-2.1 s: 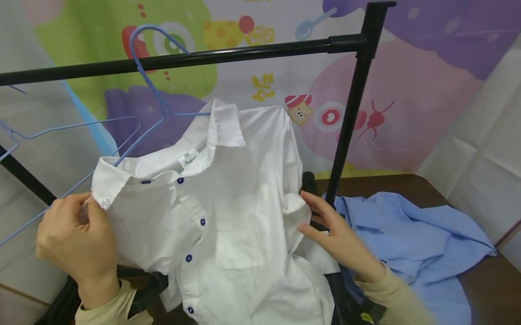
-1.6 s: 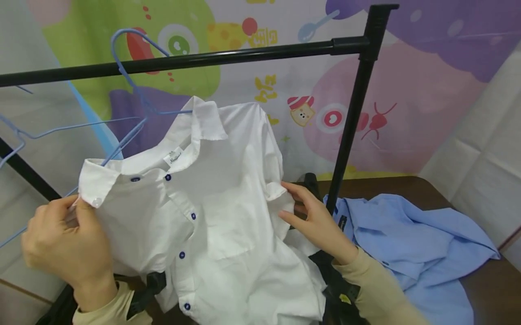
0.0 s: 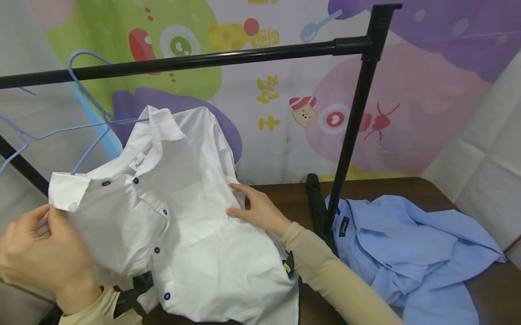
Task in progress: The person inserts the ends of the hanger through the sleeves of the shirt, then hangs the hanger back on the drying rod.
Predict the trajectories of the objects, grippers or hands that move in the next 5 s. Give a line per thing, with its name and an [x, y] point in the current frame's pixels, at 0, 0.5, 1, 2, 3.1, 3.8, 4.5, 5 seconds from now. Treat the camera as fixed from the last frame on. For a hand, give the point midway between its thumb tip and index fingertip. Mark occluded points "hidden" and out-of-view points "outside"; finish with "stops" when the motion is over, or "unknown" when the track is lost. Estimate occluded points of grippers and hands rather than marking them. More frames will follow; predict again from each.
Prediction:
white button-up shirt: [186, 217] [180, 222] [179, 225] [179, 225] [178, 218] stops
blue wire hanger: [109, 123] [105, 132] stops
left hand: [58, 202] [54, 212] [53, 216] [46, 214] [115, 190] [189, 187] [197, 189] [218, 192]
right hand: [229, 196] [235, 202] [236, 204] [241, 197] [282, 207] [313, 201] [343, 202] [341, 206]

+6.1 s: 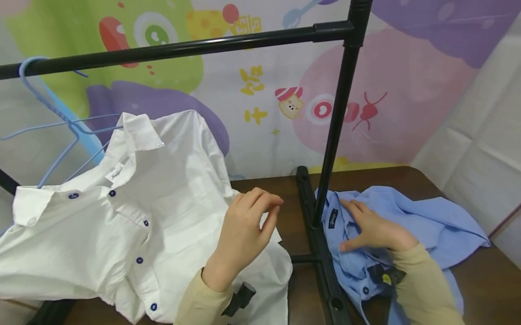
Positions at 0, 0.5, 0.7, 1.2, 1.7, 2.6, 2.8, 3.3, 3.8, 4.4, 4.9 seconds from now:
light blue button-up shirt: [403, 227] [403, 226] [402, 226] [398, 227] [383, 239] [368, 236] [364, 236] [354, 239] [340, 243] [333, 246] [328, 250]
left hand: [276, 202] [293, 214] [297, 218] [311, 227] [316, 232] [313, 219] [316, 221] [323, 233] [321, 235] [307, 225] [295, 215]
right hand: [333, 220] [338, 225] [338, 227] [348, 223] [357, 216] [369, 201] [366, 203] [349, 204] [336, 205] [322, 209] [315, 208]

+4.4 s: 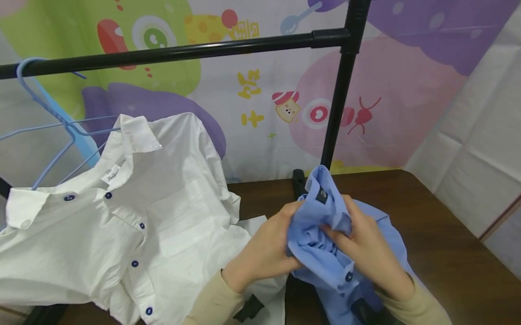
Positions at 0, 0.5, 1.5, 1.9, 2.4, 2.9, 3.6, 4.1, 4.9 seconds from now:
light blue button-up shirt: [332, 246] [327, 249] [316, 242] [311, 246] [303, 251] stops
left hand: [304, 227] [292, 217] [237, 200] [239, 203] [238, 204] [230, 200] [244, 209] [252, 206] [253, 201]
right hand: [318, 211] [312, 211] [341, 208] [342, 216] [324, 213] [330, 211] [343, 193] [346, 192] [336, 185]

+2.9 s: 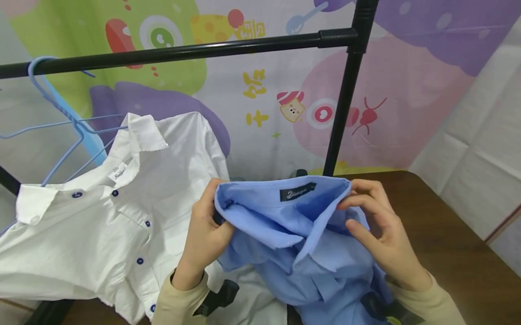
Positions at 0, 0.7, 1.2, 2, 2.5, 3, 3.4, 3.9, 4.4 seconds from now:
left hand: [235, 199] [249, 208] [257, 205] [257, 200] [256, 186] [251, 189] [250, 192] [251, 190] [227, 182]
right hand: [335, 211] [348, 193] [352, 192] [341, 186] [335, 189] stops

